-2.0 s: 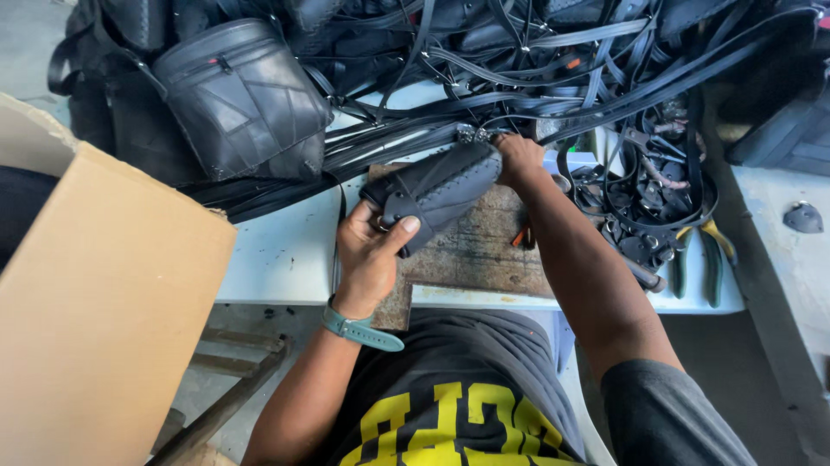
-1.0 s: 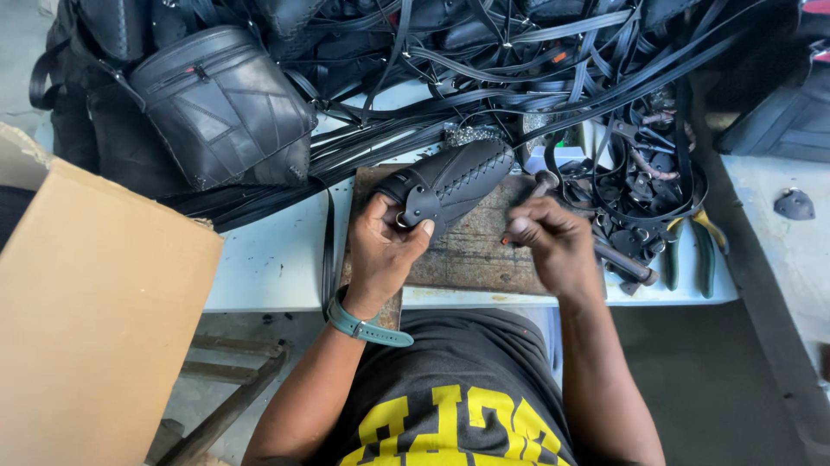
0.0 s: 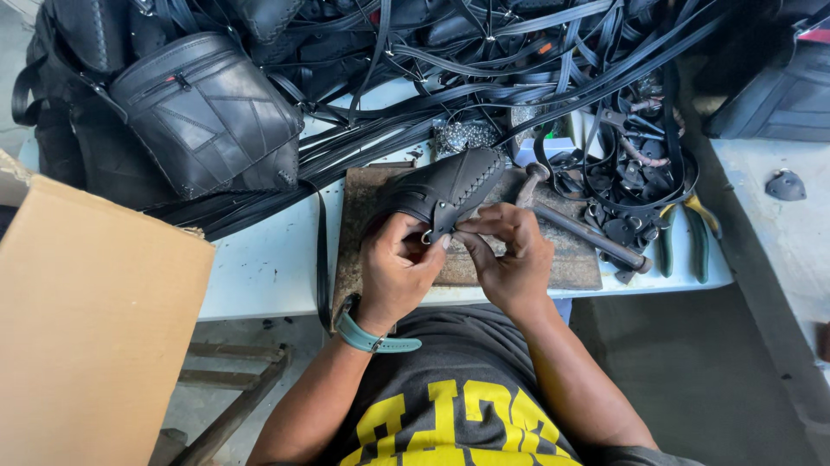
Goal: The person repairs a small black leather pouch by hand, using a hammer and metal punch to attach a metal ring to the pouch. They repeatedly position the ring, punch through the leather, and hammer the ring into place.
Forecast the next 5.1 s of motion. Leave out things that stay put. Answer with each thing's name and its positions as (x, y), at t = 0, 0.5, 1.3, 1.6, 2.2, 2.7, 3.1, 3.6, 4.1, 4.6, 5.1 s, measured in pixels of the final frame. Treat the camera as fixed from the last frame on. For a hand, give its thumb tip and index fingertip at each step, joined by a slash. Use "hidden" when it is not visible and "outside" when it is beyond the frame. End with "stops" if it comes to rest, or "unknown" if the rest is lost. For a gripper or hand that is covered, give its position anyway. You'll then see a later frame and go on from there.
small black leather pouch: (434, 193) (420, 228) (338, 339) (341, 335) (336, 305) (332, 318) (341, 329) (347, 333) (348, 334) (347, 335) (358, 334)
metal punch: (390, 164) (390, 164) (390, 164) (390, 164) (406, 159) (405, 142) (340, 257) (341, 275) (362, 280) (358, 279) (368, 289)
left hand: (446, 241)/(436, 224) (444, 271)/(430, 249) (357, 303)/(387, 297) (366, 296)/(392, 286) (402, 164)/(406, 160) (393, 138)/(412, 138) (353, 263)/(346, 250) (350, 287)/(351, 273) (370, 297)/(373, 284) (370, 296)/(372, 284) (372, 307)/(377, 290)
right hand: (461, 235)/(488, 212) (449, 269)/(466, 245) (318, 427)/(309, 367) (330, 354)/(323, 314) (368, 345)/(348, 316) (372, 337)/(358, 317) (376, 339)/(360, 319) (398, 339)/(374, 320) (396, 337)/(372, 321) (395, 338)/(375, 318) (513, 239)/(519, 213)

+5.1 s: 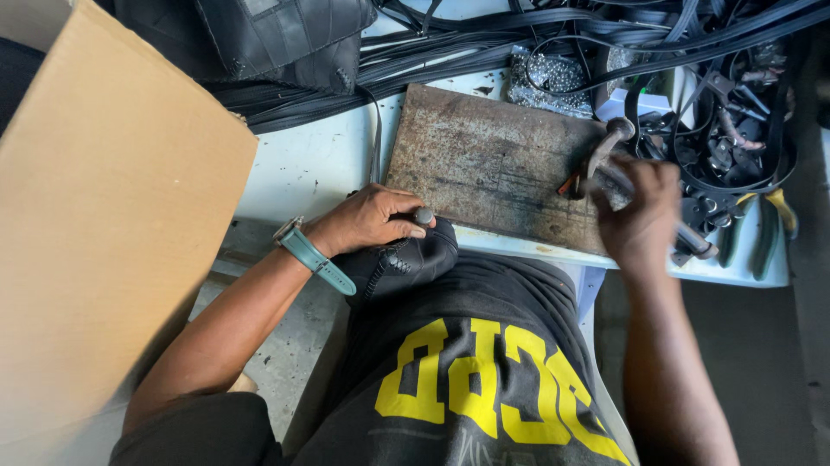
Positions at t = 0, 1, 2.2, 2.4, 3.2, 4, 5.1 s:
hammer: (629, 189) (780, 189) (571, 185) (571, 185) (564, 169) (810, 152) (602, 197)
metal punch: (423, 217) (428, 222) (376, 196) (376, 209) (403, 218) (403, 222) (475, 78)
left hand: (422, 237)/(429, 220) (426, 240)/(433, 216) (387, 210)/(390, 203) (391, 225)/(392, 212) (409, 232)/(406, 218) (411, 235)/(405, 218) (466, 75)/(473, 71)
right hand: (584, 195)/(601, 167) (778, 195)/(794, 166) (445, 272)/(417, 241) (442, 269)/(415, 238) (567, 178)/(574, 168) outside (605, 218)/(607, 188)

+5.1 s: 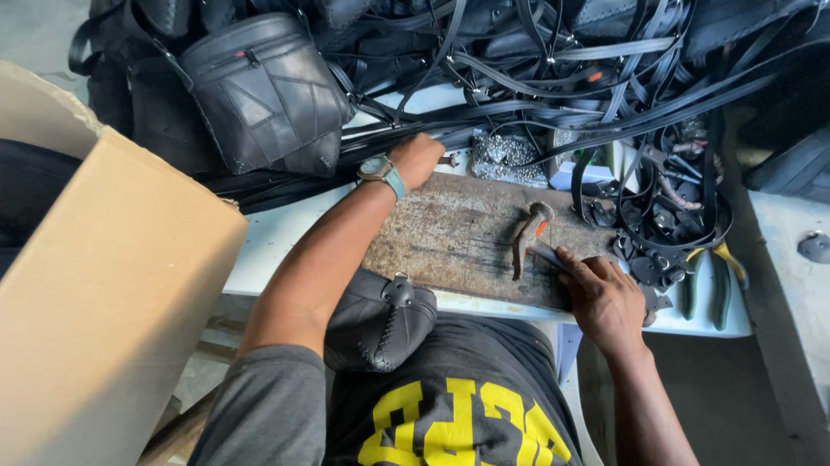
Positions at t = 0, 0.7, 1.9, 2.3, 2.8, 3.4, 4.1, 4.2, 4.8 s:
small black leather pouch: (379, 321) (361, 330) (431, 224) (430, 258) (422, 256) (393, 255) (404, 237) (402, 233) (398, 230)
hammer: (555, 260) (573, 269) stops
left hand: (435, 155)/(441, 152) (347, 371)/(349, 349) (431, 258)/(397, 209) (357, 203)/(371, 204) (347, 269)/(371, 232) (382, 233)/(354, 209) (386, 217)/(363, 193) (376, 213)/(355, 190) (371, 210)/(348, 186)
right hand: (563, 278)/(560, 251) (369, 311)/(367, 290) (494, 224)/(480, 197) (510, 307)/(516, 223) (480, 276)/(500, 230) (591, 151)/(593, 153) (580, 150)/(583, 150) (578, 149)/(579, 150) (591, 135)/(593, 135)

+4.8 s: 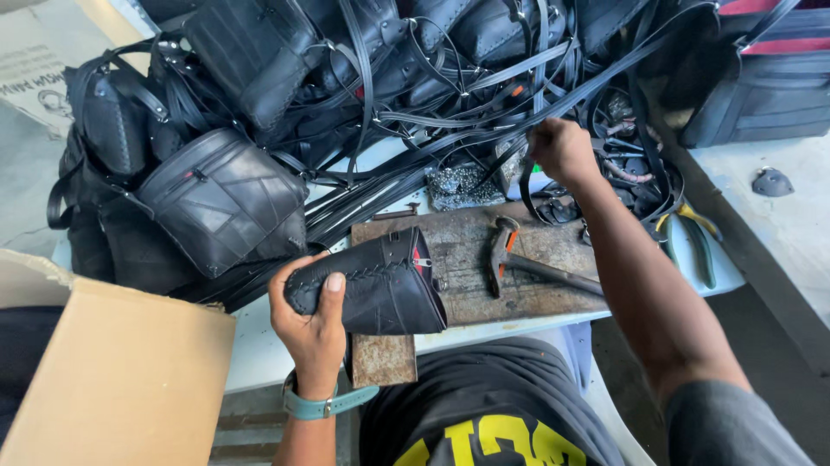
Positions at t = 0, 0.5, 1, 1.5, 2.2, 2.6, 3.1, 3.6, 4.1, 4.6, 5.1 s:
small black leather pouch: (371, 285) (386, 284) (390, 292) (365, 299) (360, 307) (360, 306) (377, 308) (384, 308) (449, 384) (426, 372) (408, 270)
left hand: (336, 275)/(311, 259) (360, 271)/(332, 256) (369, 278)/(334, 263) (335, 283)/(310, 268) (327, 300)/(302, 283) (333, 309)/(299, 291) (356, 316)/(318, 301) (366, 319)/(325, 308) (450, 398)/(434, 346) (413, 358)/(380, 365) (395, 306)/(395, 276)
right hand: (528, 144)/(530, 143) (427, 269)/(443, 250) (440, 299)/(445, 244) (525, 154)/(525, 152) (525, 159)/(529, 150) (492, 203)/(491, 199) (422, 290)/(441, 266) (432, 310)/(447, 274) (467, 408)/(462, 381) (561, 203)/(559, 196) (593, 197)/(590, 188)

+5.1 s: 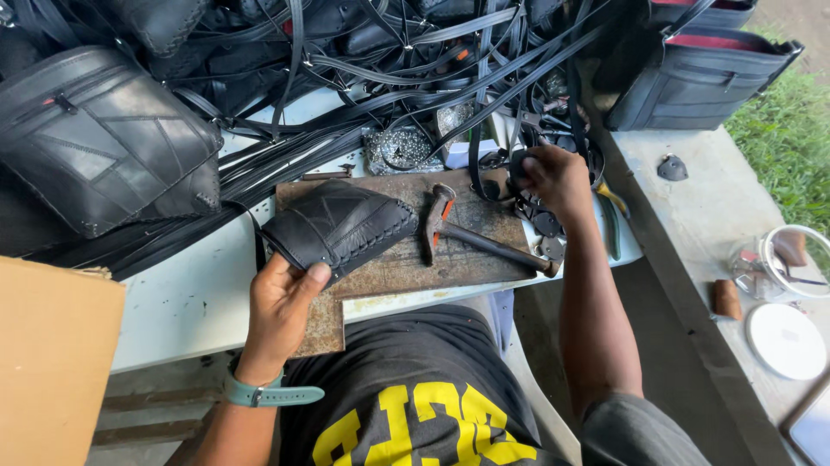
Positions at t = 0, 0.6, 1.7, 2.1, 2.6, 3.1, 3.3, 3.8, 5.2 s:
small black leather pouch: (337, 229) (326, 212) (333, 225) (336, 229) (339, 228) (343, 222) (344, 223) (330, 227) (333, 243)
black leather tab with metal ring: (521, 166) (429, 237) (352, 282) (336, 286) (347, 278) (351, 265) (355, 269) (356, 270) (381, 280)
left hand: (321, 267)/(323, 236) (311, 248)/(315, 224) (341, 265)/(347, 260) (319, 272)/(331, 261) (337, 271)/(340, 266) (341, 254)/(340, 253) (344, 257)/(343, 259) (348, 262)/(349, 264) (377, 287)/(365, 300)
right hand: (523, 167)/(521, 159) (440, 236)/(441, 219) (382, 249)/(394, 243) (404, 146)/(407, 144) (410, 140)/(413, 133) (426, 187)/(428, 187) (378, 264)/(383, 252) (365, 258)/(389, 238) (387, 272)/(404, 249)

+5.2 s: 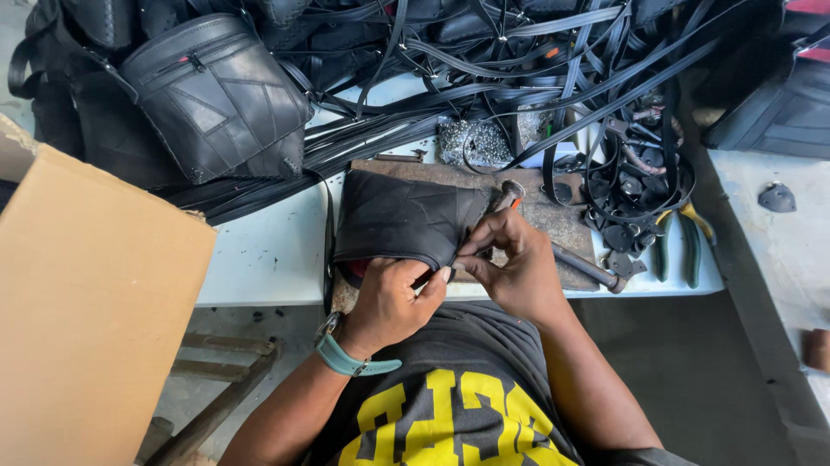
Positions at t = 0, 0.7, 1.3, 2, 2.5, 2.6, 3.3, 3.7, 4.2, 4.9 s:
small black leather pouch: (409, 223) (421, 245) (410, 241) (401, 211) (382, 214) (386, 215) (405, 197) (428, 198) (427, 193) (370, 246)
black leather tab with metal ring: (449, 265) (387, 227) (361, 238) (356, 211) (335, 220) (339, 221) (367, 201) (396, 201) (429, 216) (403, 260)
left hand: (445, 271)/(431, 282) (402, 249)/(398, 220) (375, 258)/(376, 230) (373, 229)/(367, 203) (351, 235)/(345, 213) (353, 238)/(348, 214) (384, 220)/(371, 186) (411, 223)/(402, 188) (433, 239)/(428, 213) (396, 290)/(392, 267)
right hand: (455, 259)/(475, 239) (430, 217)/(453, 194) (503, 131)/(505, 127) (491, 163)/(481, 160) (489, 150)/(487, 152) (486, 149)/(488, 151) (532, 184)/(538, 180) (446, 235)/(453, 229) (447, 237)/(478, 212) (403, 286)/(415, 242)

